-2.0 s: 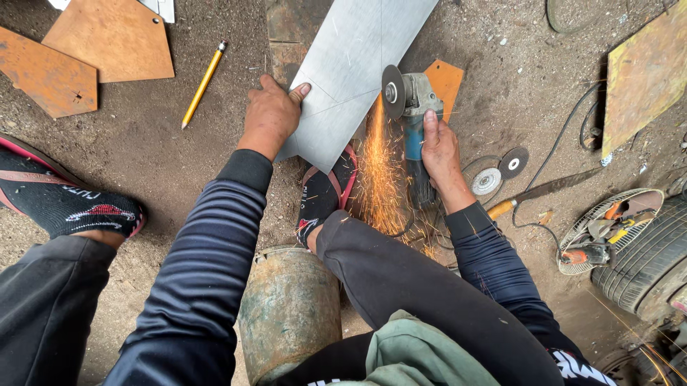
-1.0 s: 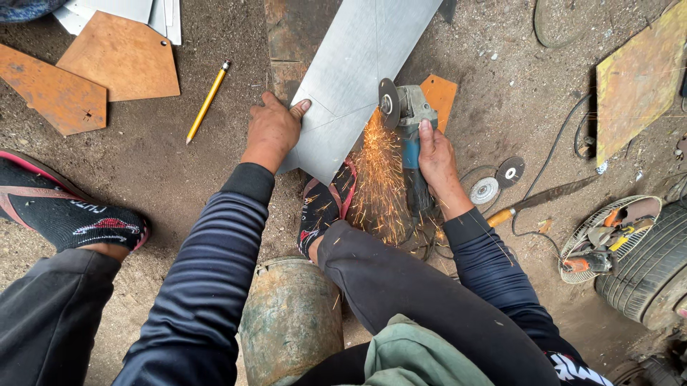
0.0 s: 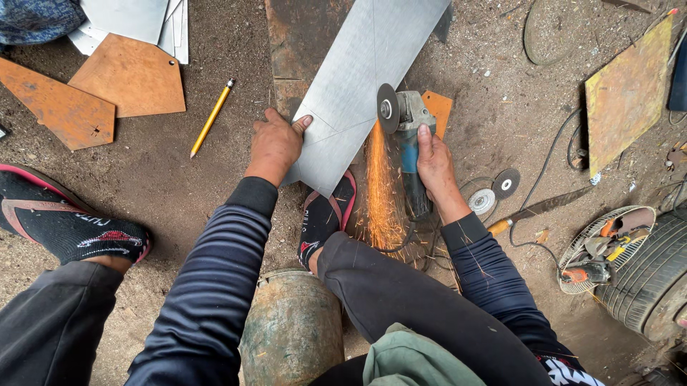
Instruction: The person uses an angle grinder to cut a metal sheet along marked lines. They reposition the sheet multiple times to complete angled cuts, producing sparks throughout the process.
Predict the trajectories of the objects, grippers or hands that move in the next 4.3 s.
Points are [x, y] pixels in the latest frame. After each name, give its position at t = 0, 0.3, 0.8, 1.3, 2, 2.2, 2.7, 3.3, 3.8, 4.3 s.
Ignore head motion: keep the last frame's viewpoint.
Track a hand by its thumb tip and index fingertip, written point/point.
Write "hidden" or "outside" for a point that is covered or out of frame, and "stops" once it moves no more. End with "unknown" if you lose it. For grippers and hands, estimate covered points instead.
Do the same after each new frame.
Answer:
angle grinder: [410, 142] [410, 140] [411, 137] [410, 137] [409, 137] [410, 134] stops
right hand: [424, 126]/[416, 144] [424, 126]/[412, 145] [424, 123]/[414, 142] [423, 122]/[413, 137] [423, 121]/[415, 139] [423, 119]/[414, 137] stops

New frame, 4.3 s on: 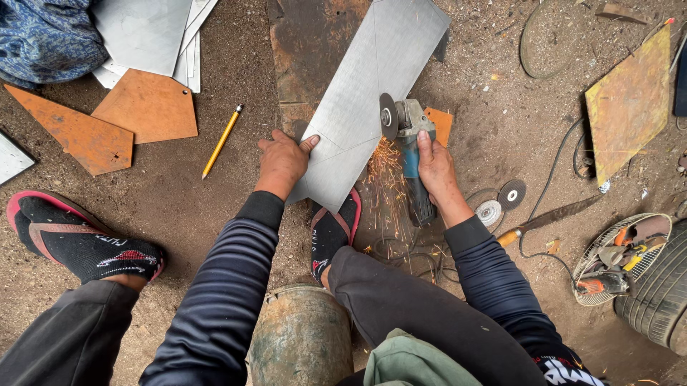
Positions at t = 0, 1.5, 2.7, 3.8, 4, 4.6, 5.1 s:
angle grinder: [411, 148] [414, 135] [412, 135] [413, 127] [413, 127] [411, 121] [411, 118]
right hand: [423, 133]/[419, 150] [427, 120]/[422, 141] [425, 119]/[420, 138] [426, 110]/[419, 131] [425, 110]/[419, 132] [426, 103]/[420, 126] [426, 102]/[419, 127]

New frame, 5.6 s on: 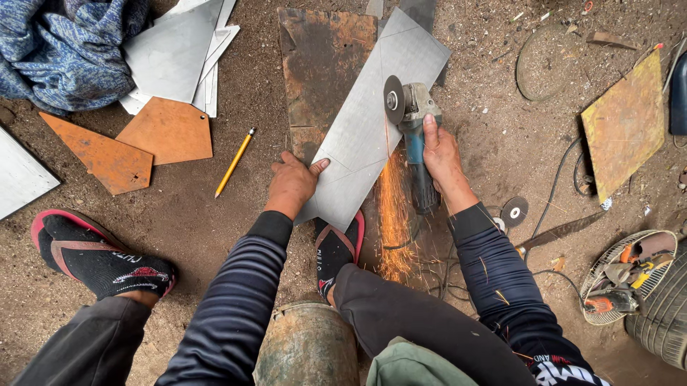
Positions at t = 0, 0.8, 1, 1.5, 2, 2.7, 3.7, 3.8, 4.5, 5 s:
angle grinder: [414, 133] [414, 132] [415, 132] [415, 130] [414, 128] [414, 123] [413, 119] [413, 119] [414, 113] [414, 113]
right hand: [429, 117]/[421, 142] [429, 116]/[419, 140] [429, 115]/[420, 139] [428, 114]/[420, 140] [428, 111]/[421, 139] [429, 106]/[421, 133] [427, 100]/[422, 130] [427, 101]/[422, 131] [428, 93]/[420, 121] [428, 92]/[418, 121]

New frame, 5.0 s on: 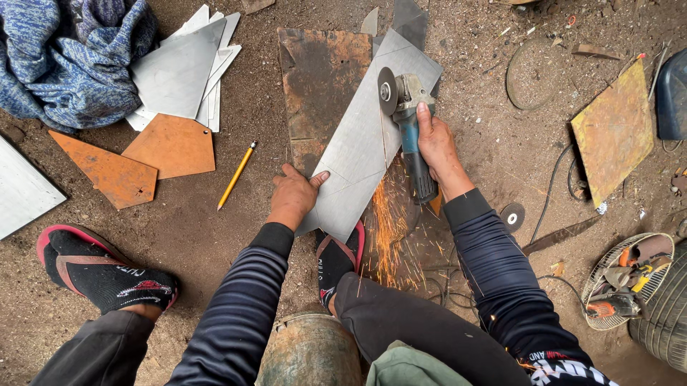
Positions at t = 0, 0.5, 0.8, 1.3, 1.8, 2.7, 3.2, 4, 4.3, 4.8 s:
angle grinder: [409, 124] [409, 120] [410, 120] [408, 118] [408, 117] [408, 109] [408, 106] [407, 101] [407, 101] [408, 108]
marked steel sheet: [359, 147] [359, 147] [359, 147] [359, 146] [358, 147] [358, 147] [359, 147] [356, 148] [357, 148] [349, 160]
right hand: [422, 105]/[413, 132] [422, 100]/[415, 129] [421, 99]/[416, 127] [421, 96]/[415, 124] [420, 95]/[416, 124] [420, 87]/[415, 117] [420, 82]/[414, 113] [418, 76]/[413, 106] [416, 75]/[414, 107] [423, 86]/[412, 115]

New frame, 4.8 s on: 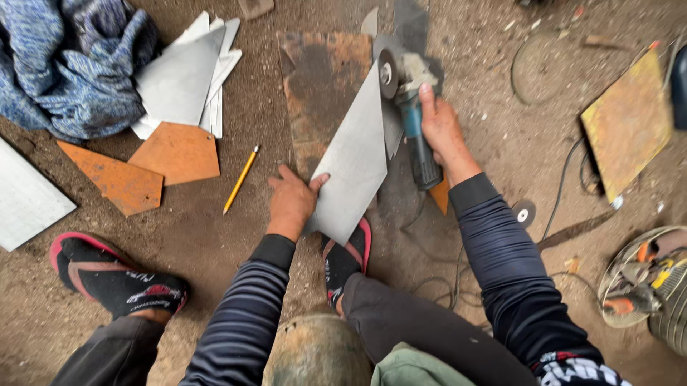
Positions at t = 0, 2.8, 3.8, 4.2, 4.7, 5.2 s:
angle grinder: [411, 107] [425, 226] [419, 226] [419, 225] [420, 224] [421, 215]
marked steel sheet: [353, 161] hidden [395, 146] stops
right hand: [426, 84]/[415, 114] [441, 214]/[426, 227] [430, 210]/[423, 220] [431, 210]/[424, 226] [431, 210]/[429, 230] [431, 201]/[427, 218]

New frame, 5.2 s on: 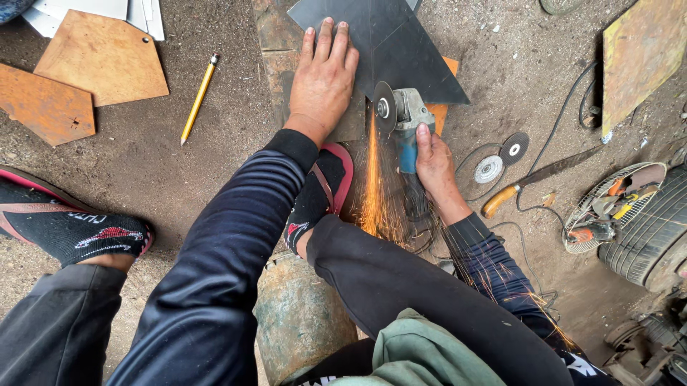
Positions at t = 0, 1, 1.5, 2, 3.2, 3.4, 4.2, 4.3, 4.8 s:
angle grinder: [409, 144] [411, 136] [409, 137] [409, 134] [409, 130] [410, 130] [410, 125] stops
right hand: [423, 127]/[415, 147] [423, 115]/[415, 135] [422, 118]/[416, 141] [423, 115]/[413, 139] [422, 110]/[413, 133] [422, 110]/[412, 134] [422, 105]/[414, 130] stops

